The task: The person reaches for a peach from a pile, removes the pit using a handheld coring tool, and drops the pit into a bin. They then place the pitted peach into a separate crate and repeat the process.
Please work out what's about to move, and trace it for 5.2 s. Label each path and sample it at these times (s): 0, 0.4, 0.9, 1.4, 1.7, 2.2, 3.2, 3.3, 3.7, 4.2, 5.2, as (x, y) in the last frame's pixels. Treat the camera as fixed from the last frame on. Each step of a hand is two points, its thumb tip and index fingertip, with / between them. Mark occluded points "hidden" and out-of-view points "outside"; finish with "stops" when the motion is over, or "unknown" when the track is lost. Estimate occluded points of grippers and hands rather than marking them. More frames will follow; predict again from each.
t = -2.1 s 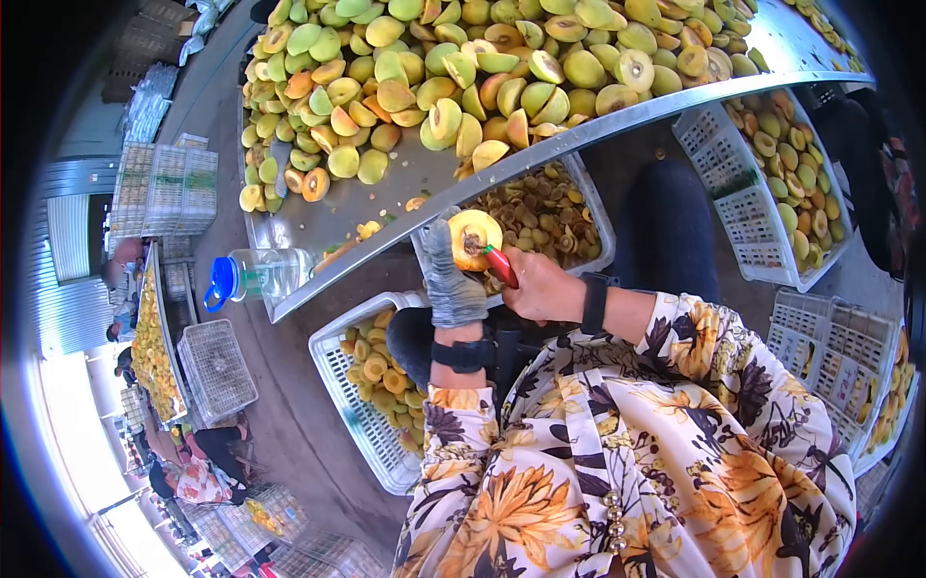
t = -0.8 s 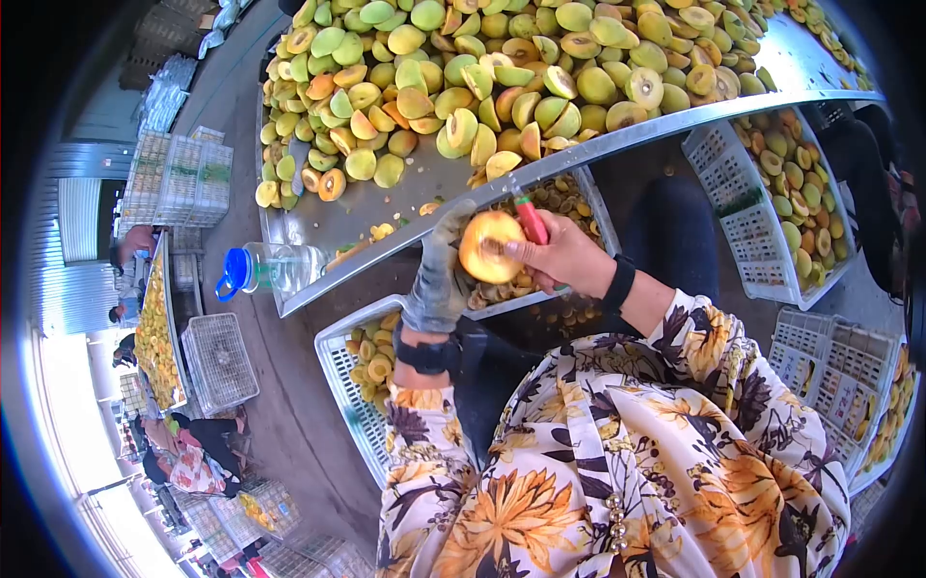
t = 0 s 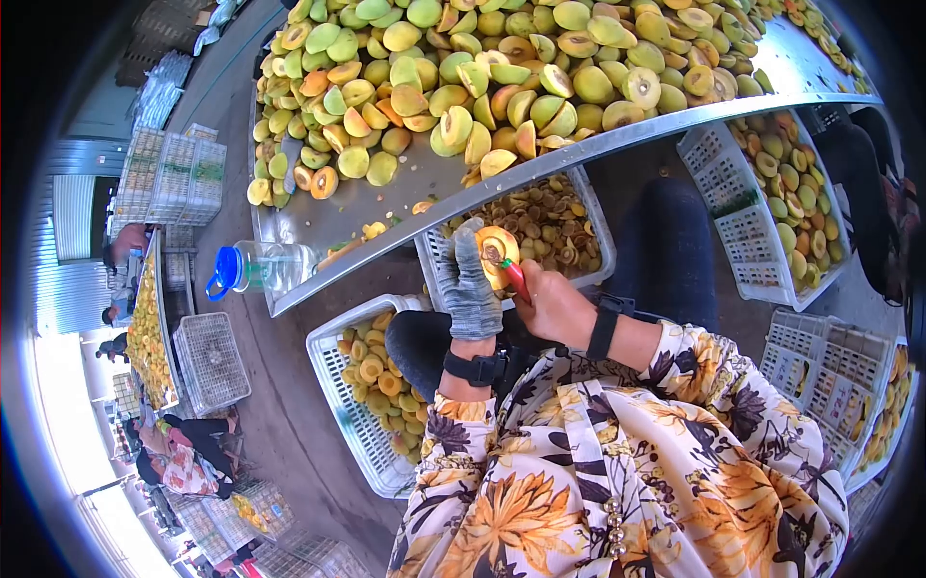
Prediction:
red-handled coring tool: (514, 276) (509, 294) (500, 290) (498, 295) (497, 303) (493, 301) (527, 266) (531, 271) (519, 289) (519, 292) hidden
yellow-orange peach half: (496, 256) (486, 278) (475, 275) (483, 267) (485, 271) (484, 267) (383, 338) (365, 378) (367, 420) (370, 439) hidden
left hand: (461, 238)/(467, 223) (463, 228)/(476, 232) (436, 256)/(450, 251) (444, 249)/(450, 236) (461, 241)/(472, 233) (458, 243)/(469, 232) (337, 335)/(372, 315) (320, 379)/(356, 355) (329, 414)/(353, 396) (338, 440)/(360, 425) (484, 414)/(458, 398)
right hand: (519, 299)/(525, 283) (521, 314)/(520, 299) (509, 313)/(511, 302) (506, 325)/(504, 308) (507, 331)/(504, 315) (495, 342)/(490, 337) (520, 291)/(536, 272) (526, 295)/(539, 280) (521, 315)/(529, 300) (518, 318)/(520, 300) (561, 309)/(562, 275)

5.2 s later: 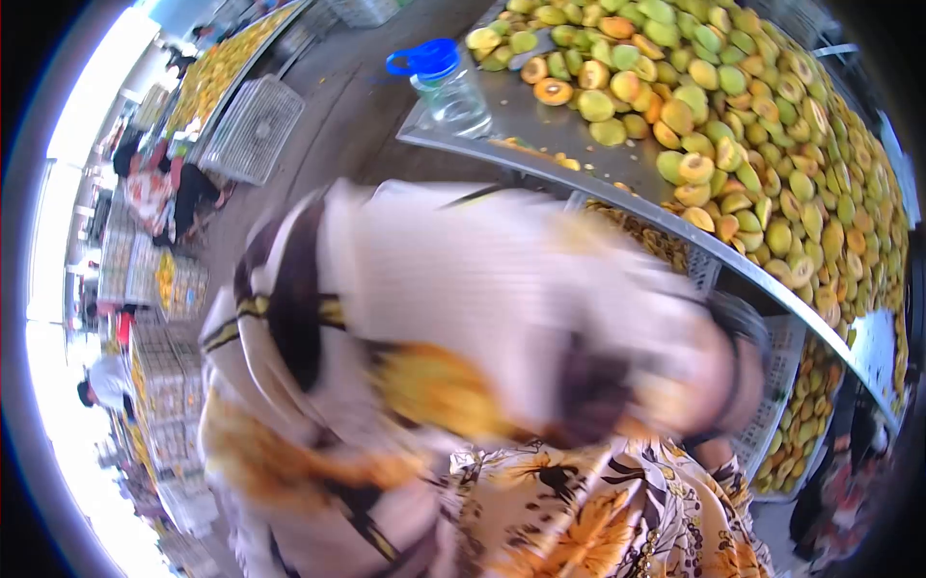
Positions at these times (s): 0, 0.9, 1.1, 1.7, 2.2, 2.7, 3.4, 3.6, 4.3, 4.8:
red-handled coring tool: hidden (654, 354) (657, 352) (678, 329) (707, 285) (687, 291) (673, 326) (696, 321) (708, 301) (706, 291)
pale yellow peach half: (596, 105) (596, 105) (596, 105) (622, 125) (656, 153) (662, 280) (671, 284) (665, 287) (661, 315) (682, 283)
left hand: (678, 389)/(667, 362) (674, 438)/(663, 414) (696, 431)/(683, 408) (628, 103)/(600, 67) (649, 121)/(664, 143) (669, 233)/(678, 260) (666, 247)/(666, 237) (662, 248)/(666, 247) (661, 256)/(677, 287) (667, 267)/(670, 255)
right hand: (661, 353)/(675, 331) (639, 372)/(657, 352) (640, 371)/(662, 345) (663, 338)/(679, 318) (692, 297)/(707, 275) (664, 299)/(671, 285) (657, 342)/(676, 332) (678, 331)/(696, 321) (697, 313)/(708, 305) (689, 284)/(679, 292)

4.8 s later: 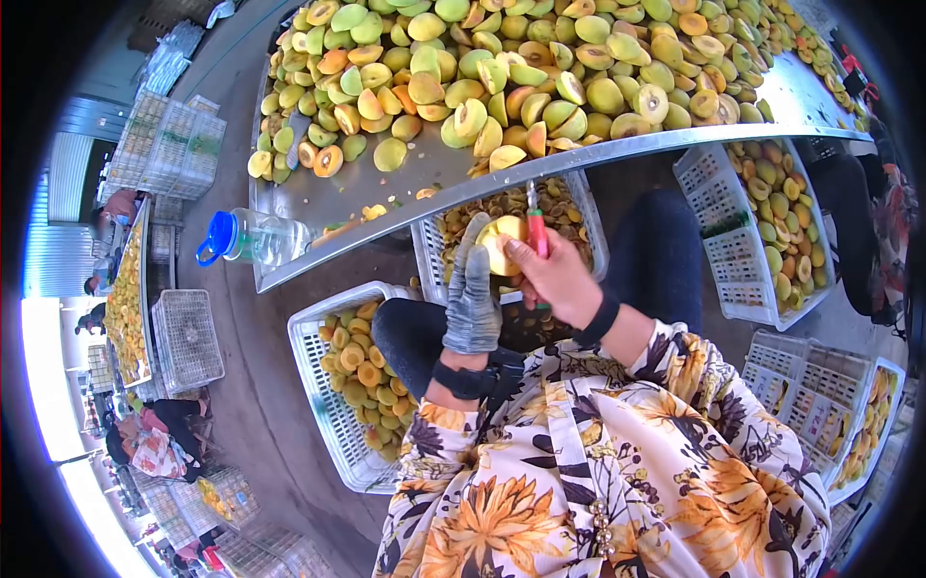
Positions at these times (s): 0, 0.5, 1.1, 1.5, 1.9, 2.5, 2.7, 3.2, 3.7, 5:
red-handled coring tool: (535, 228) (516, 279) (530, 279) (513, 298) (517, 296) (510, 307) (505, 300) (501, 302) (487, 308) (466, 325)
pale yellow peach half: (502, 244) (474, 261) (513, 253) (495, 276) (498, 270) (490, 277) (487, 266) (460, 276) (432, 295) (432, 298)
left hand: (469, 250)/(481, 225) (431, 244)/(462, 240) (485, 242)/(495, 224) (487, 239)/(503, 243) (480, 235)/(488, 232) (483, 248)/(495, 244) (474, 237)/(487, 231) (445, 234)/(462, 233) (429, 244)/(452, 249) (416, 256)/(440, 257)
right hand: (508, 241)/(513, 250) (514, 305)/(517, 270) (533, 308)/(541, 291) (527, 327)/(527, 310) (519, 323)/(522, 308) (513, 347)/(514, 338) (504, 343)/(505, 334) (504, 326)/(504, 326) (492, 339)/(490, 328) (473, 364)/(475, 363)

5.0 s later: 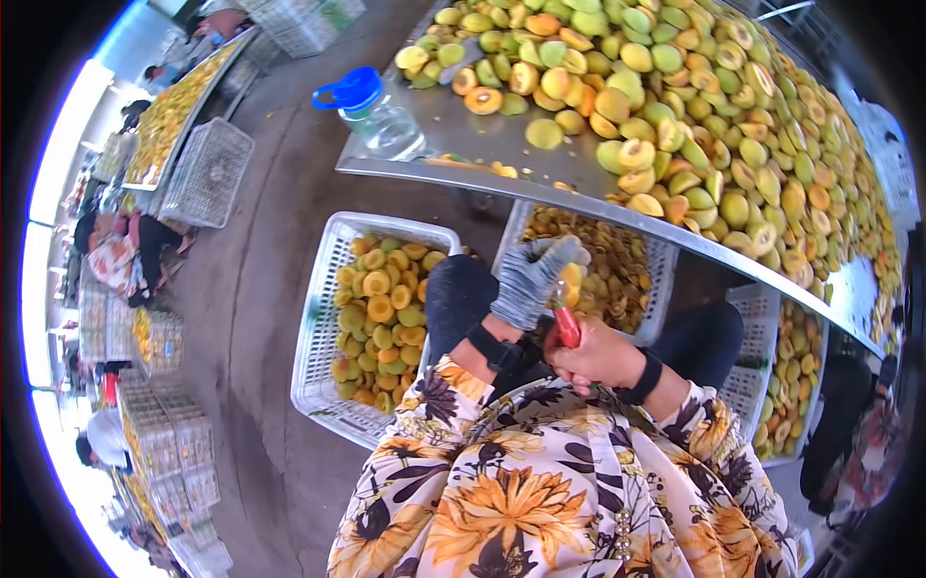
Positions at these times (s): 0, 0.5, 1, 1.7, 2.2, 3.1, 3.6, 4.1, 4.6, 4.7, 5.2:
red-handled coring tool: (566, 322) (608, 300) (611, 300) (634, 308) (637, 220) (618, 316) (602, 324) (596, 321) (592, 319) (595, 315) (588, 307)
pale yellow peach half: (570, 283) (570, 262) (415, 304) hidden hidden hidden hidden hidden hidden hidden hidden
orange peach half: (483, 100) (483, 100) (483, 100) (490, 97) (609, 208) (612, 284) (592, 298) (601, 289) (589, 286) (590, 282) (592, 273)
left hand: (567, 238)/(579, 252) (546, 216)/(577, 227) (408, 277)/(414, 273) (502, 111)/(482, 87) (605, 233)/(605, 161) (604, 261)/(607, 253) (601, 269)/(606, 271) (603, 257)/(603, 258) (594, 246)/(594, 243) (596, 246)/(586, 229) (592, 244)/(589, 233)
right hand: (553, 359)/(553, 359) (588, 331)/(580, 326) (602, 319)/(614, 314) (620, 326)/(631, 300) (618, 231)/(623, 215) (607, 333)/(622, 321) (602, 347)/(608, 329) (592, 346)/(594, 334) (593, 334)/(595, 326) (588, 343)/(588, 335) (572, 338)/(573, 333)

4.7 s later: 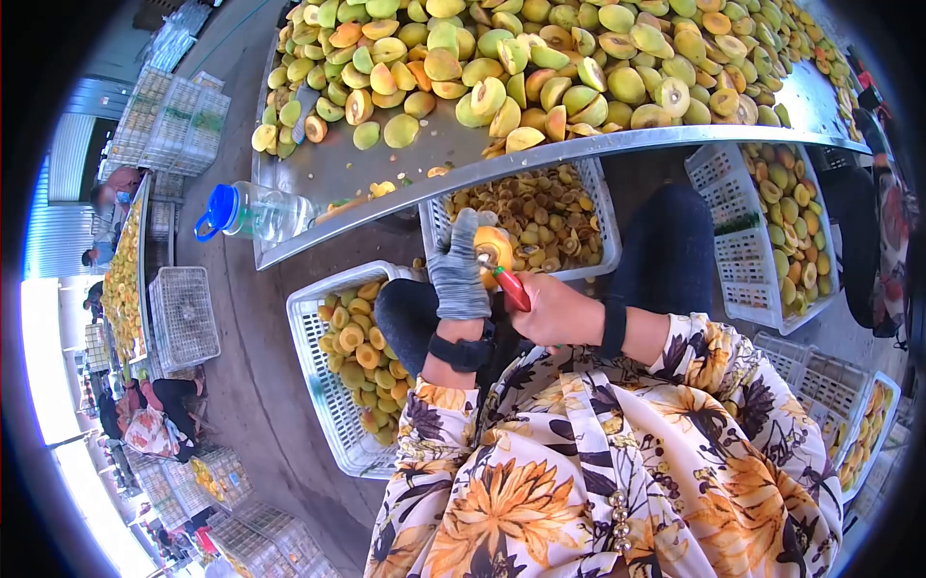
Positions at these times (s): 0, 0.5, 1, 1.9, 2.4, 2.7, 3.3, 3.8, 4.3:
red-handled coring tool: (509, 285) (501, 279) (496, 291) (528, 259) (547, 271) (564, 255) (516, 254) (519, 282) (527, 235)
orange peach half: (492, 253) (489, 244) (483, 256) (381, 315) hidden hidden hidden hidden hidden
yellow-green peach half: (401, 130) (401, 130) (401, 130) (401, 130) (401, 130) (409, 135) (489, 224) (490, 259) (492, 275)
left hand: (476, 217)/(464, 204) (471, 217)/(470, 206) (470, 223)/(471, 218) (390, 304)/(368, 286) (418, 124)/(391, 104) (426, 130)/(410, 124) (448, 198)/(467, 185) (475, 196)/(510, 225) (467, 194)/(514, 215)
right hand: (515, 315)/(513, 307) (501, 317)/(500, 312) (504, 323)/(501, 313) (536, 266)/(535, 253) (537, 300)/(550, 270) (556, 279)/(566, 250) (514, 276)/(521, 254) (527, 301)/(525, 281) (508, 273)/(525, 233)

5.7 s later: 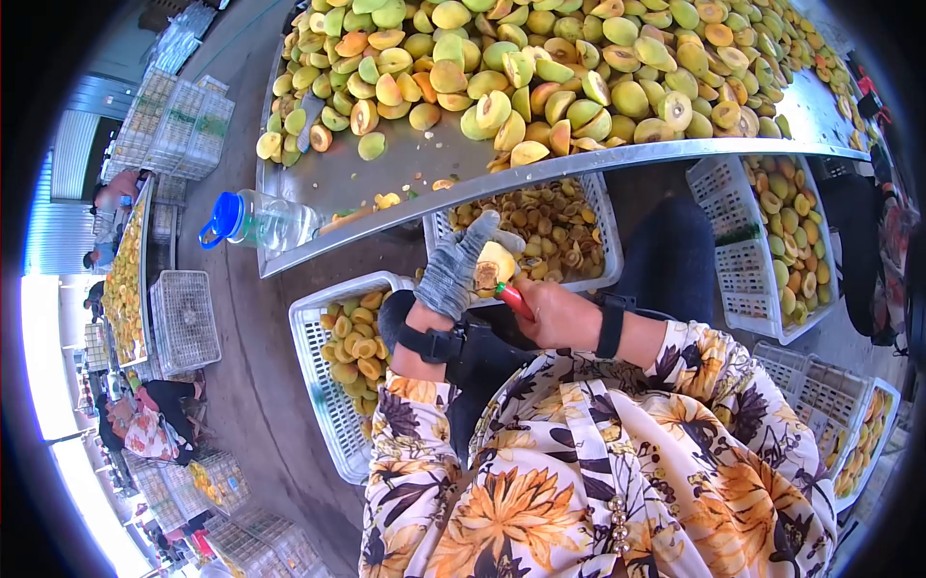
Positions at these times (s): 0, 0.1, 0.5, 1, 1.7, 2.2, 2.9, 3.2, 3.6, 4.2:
red-handled coring tool: (511, 298) (512, 292) (504, 303) (547, 279) (577, 279) (484, 265) (514, 310) (525, 284) (540, 286) (595, 257)
yellow-green peach half: (492, 267) (488, 262) (493, 266) (396, 310) hidden hidden hidden hidden hidden hidden
small green peach half: (372, 146) (372, 146) (372, 146) (372, 146) (369, 137) (441, 246) (488, 283) (450, 268) hidden hidden
left hand: (484, 216)/(505, 229) (481, 216)/(505, 231) (470, 225)/(491, 229) (403, 295)/(382, 280) (394, 140)/(364, 133) (389, 220)/(437, 207) (467, 230)/(476, 216) (422, 245)/(440, 239) (387, 209)/(355, 193) (521, 103)/(479, 99)
right hand: (520, 315)/(521, 301) (518, 313)/(517, 299) (505, 342)/(496, 338) (554, 291)/(555, 281) (572, 299)/(581, 282) (491, 281)/(498, 262) (522, 343)/(521, 332) (524, 331)/(508, 329) (541, 301)/(547, 288) (590, 280)/(596, 267)

